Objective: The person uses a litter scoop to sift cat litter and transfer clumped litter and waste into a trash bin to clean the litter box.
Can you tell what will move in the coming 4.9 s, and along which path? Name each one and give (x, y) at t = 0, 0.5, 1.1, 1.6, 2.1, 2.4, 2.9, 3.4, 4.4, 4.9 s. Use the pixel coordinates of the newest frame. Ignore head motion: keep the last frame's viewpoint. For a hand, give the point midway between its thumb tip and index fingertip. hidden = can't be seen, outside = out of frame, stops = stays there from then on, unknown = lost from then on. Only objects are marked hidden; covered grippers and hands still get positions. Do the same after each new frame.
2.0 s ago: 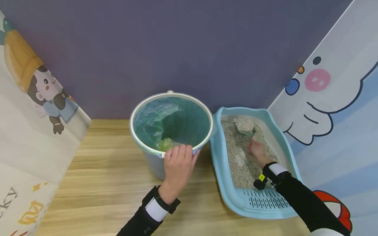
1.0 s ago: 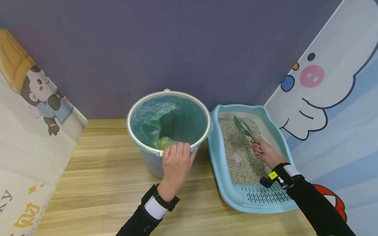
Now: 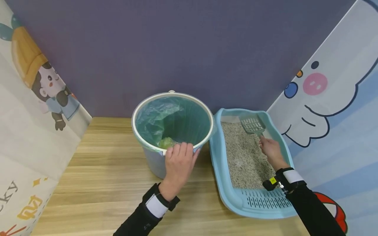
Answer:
green slotted litter scoop: (253, 125) (250, 125) (248, 122) (231, 100) (175, 113) (194, 96) (253, 127) (253, 149) (249, 146) (251, 146)
left hand: (195, 150) (195, 150) (195, 149) (195, 150) (195, 149) (195, 149) (195, 149) (196, 148) (268, 208) (262, 209)
right hand: (263, 141) (260, 140) (258, 141) (242, 122) (203, 124) (218, 115) (264, 139) (271, 154) (271, 142) (274, 143)

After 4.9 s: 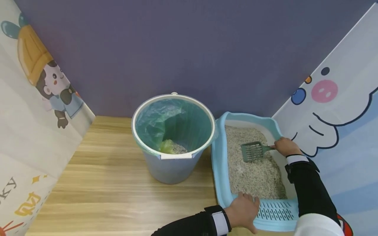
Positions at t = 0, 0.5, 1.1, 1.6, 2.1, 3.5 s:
green slotted litter scoop: (253, 151) (266, 157) (264, 158) (263, 155) (266, 159) (259, 151)
light blue litter box: (258, 170) (257, 170) (255, 165) (255, 165) (254, 164) (249, 157)
left hand: (261, 218) (242, 203) (227, 181) (224, 173) (257, 216) (218, 187)
right hand: (278, 150) (289, 161) (289, 165) (288, 168) (291, 166) (281, 169)

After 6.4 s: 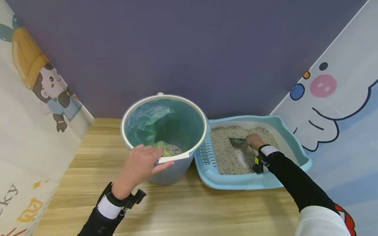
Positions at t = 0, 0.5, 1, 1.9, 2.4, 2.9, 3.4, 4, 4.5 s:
green slotted litter scoop: (238, 142) (240, 138) (239, 136) (261, 124) (256, 135) (258, 117) (248, 137) (243, 119) (199, 94)
right hand: (253, 145) (256, 141) (260, 137) (285, 139) (282, 142) (279, 135) (272, 142) (270, 131) (229, 107)

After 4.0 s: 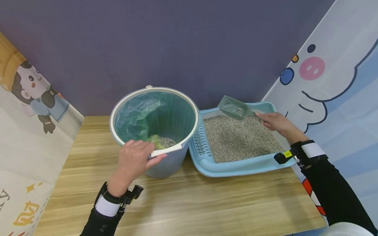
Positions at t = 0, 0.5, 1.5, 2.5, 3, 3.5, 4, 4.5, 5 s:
green slotted litter scoop: (234, 108) (189, 85) (242, 109) hidden hidden hidden (243, 114) (245, 118) (241, 118)
right hand: (261, 118) (220, 96) (260, 114) unknown

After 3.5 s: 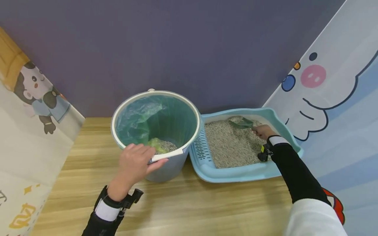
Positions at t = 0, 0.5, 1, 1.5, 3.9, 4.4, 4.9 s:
green slotted litter scoop: hidden (244, 119) (246, 123) (241, 123) hidden (228, 132) (229, 127)

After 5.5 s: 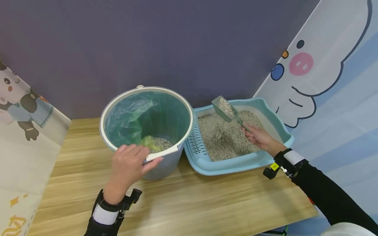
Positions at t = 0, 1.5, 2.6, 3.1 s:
green slotted litter scoop: (225, 109) (230, 102) (192, 84) (224, 121)
right hand: (245, 126) (250, 115) (220, 98) (242, 121)

